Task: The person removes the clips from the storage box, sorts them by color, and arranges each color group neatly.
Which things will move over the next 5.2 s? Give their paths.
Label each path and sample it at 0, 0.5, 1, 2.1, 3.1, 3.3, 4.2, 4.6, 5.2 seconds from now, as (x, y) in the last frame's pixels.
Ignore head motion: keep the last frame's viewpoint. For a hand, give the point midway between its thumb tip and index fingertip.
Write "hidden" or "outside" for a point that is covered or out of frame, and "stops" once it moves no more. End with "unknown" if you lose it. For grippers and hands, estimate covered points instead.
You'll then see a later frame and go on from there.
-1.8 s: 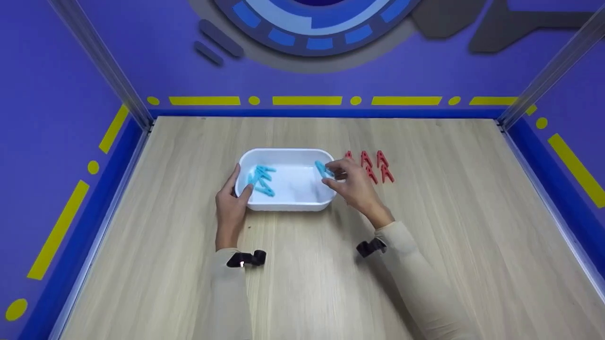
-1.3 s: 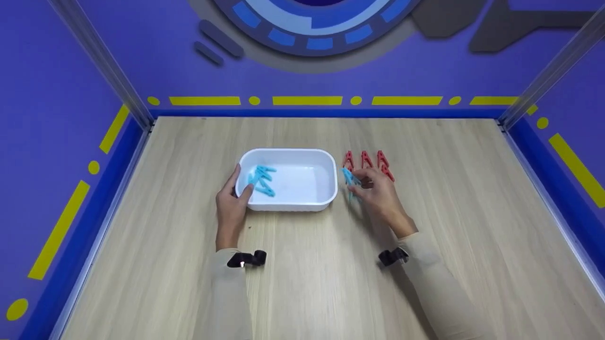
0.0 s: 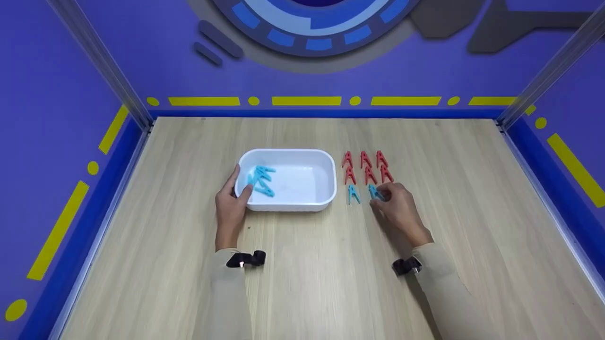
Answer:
blue clothespin: (265, 189) (265, 189) (265, 189) (265, 189) (265, 189) (265, 189) (267, 189) (271, 181) (310, 182)
right hand: (378, 199) (378, 199) (367, 186) (286, 193) (277, 193) (276, 194) (279, 192) (285, 186) (322, 189)

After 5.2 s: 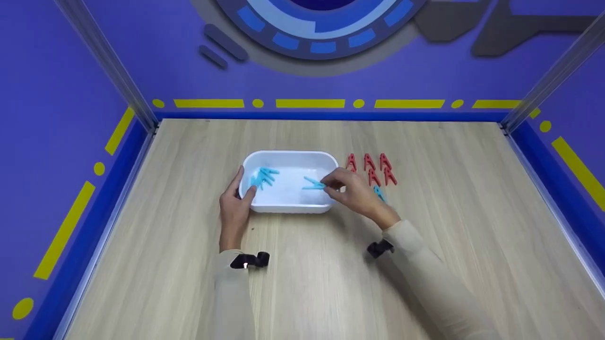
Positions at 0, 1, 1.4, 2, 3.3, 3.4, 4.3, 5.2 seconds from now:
blue clothespin: (314, 184) (386, 188) (396, 195) (397, 198) (394, 193) stops
right hand: (326, 191) (398, 195) (408, 202) (408, 200) (398, 197) (398, 197) (346, 179) (285, 177)

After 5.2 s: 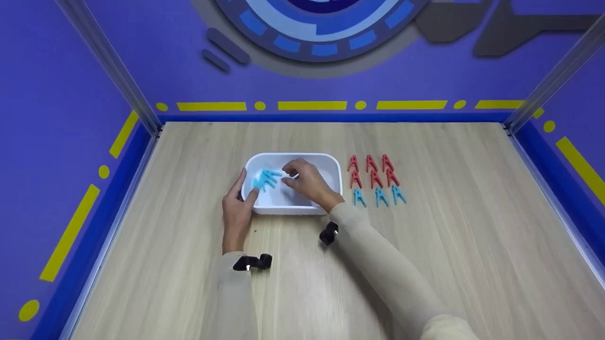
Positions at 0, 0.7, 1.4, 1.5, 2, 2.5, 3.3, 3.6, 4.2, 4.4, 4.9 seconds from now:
blue clothespin: (271, 176) (271, 176) (273, 176) (273, 176) (286, 173) (337, 171) (367, 215) (368, 218) (364, 217) stops
right hand: (287, 179) (280, 179) (282, 180) (283, 181) (295, 179) (346, 181) (376, 224) (373, 226) (367, 226) stops

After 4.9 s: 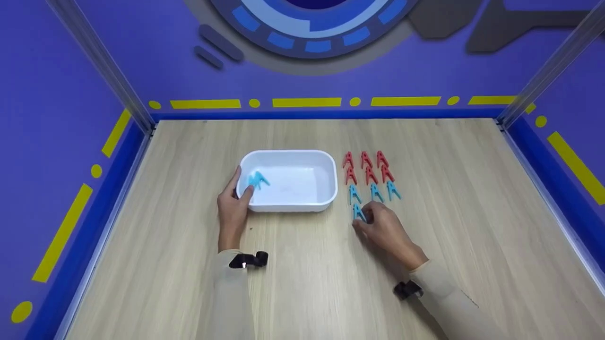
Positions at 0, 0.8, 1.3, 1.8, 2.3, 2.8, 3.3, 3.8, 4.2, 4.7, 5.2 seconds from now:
blue clothespin: (260, 178) (260, 178) (260, 178) (260, 178) (260, 178) (265, 181) (266, 182) (279, 179) (288, 178) (314, 186) (347, 193)
right hand: (361, 221) (323, 189) (286, 185) (276, 185) (270, 184) (277, 183) (274, 187) (286, 184) (295, 185) (321, 194) (353, 199)

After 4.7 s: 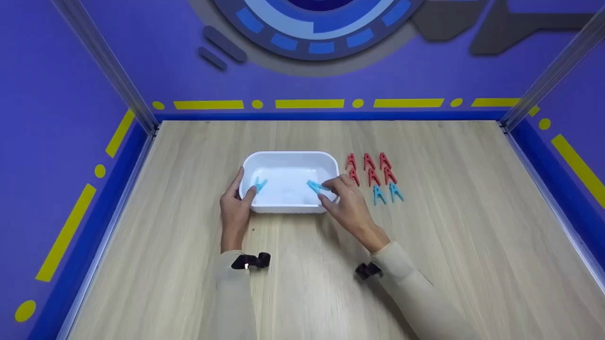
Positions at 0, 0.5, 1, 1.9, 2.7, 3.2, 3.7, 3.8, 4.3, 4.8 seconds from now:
blue clothespin: (317, 187) (350, 195) (375, 204) (387, 214) stops
right hand: (324, 195) (356, 201) (380, 212) (392, 222) (388, 215) (352, 191) (301, 185) (293, 185) (277, 182) (269, 185)

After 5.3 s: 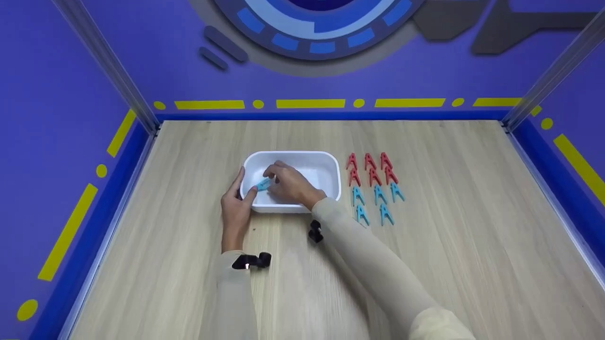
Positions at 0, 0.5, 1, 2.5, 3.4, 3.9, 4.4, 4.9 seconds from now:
blue clothespin: (265, 184) (264, 186) (272, 175) (377, 190) (404, 205) stops
right hand: (271, 186) (273, 188) (281, 182) (381, 197) (410, 212) (412, 217) stops

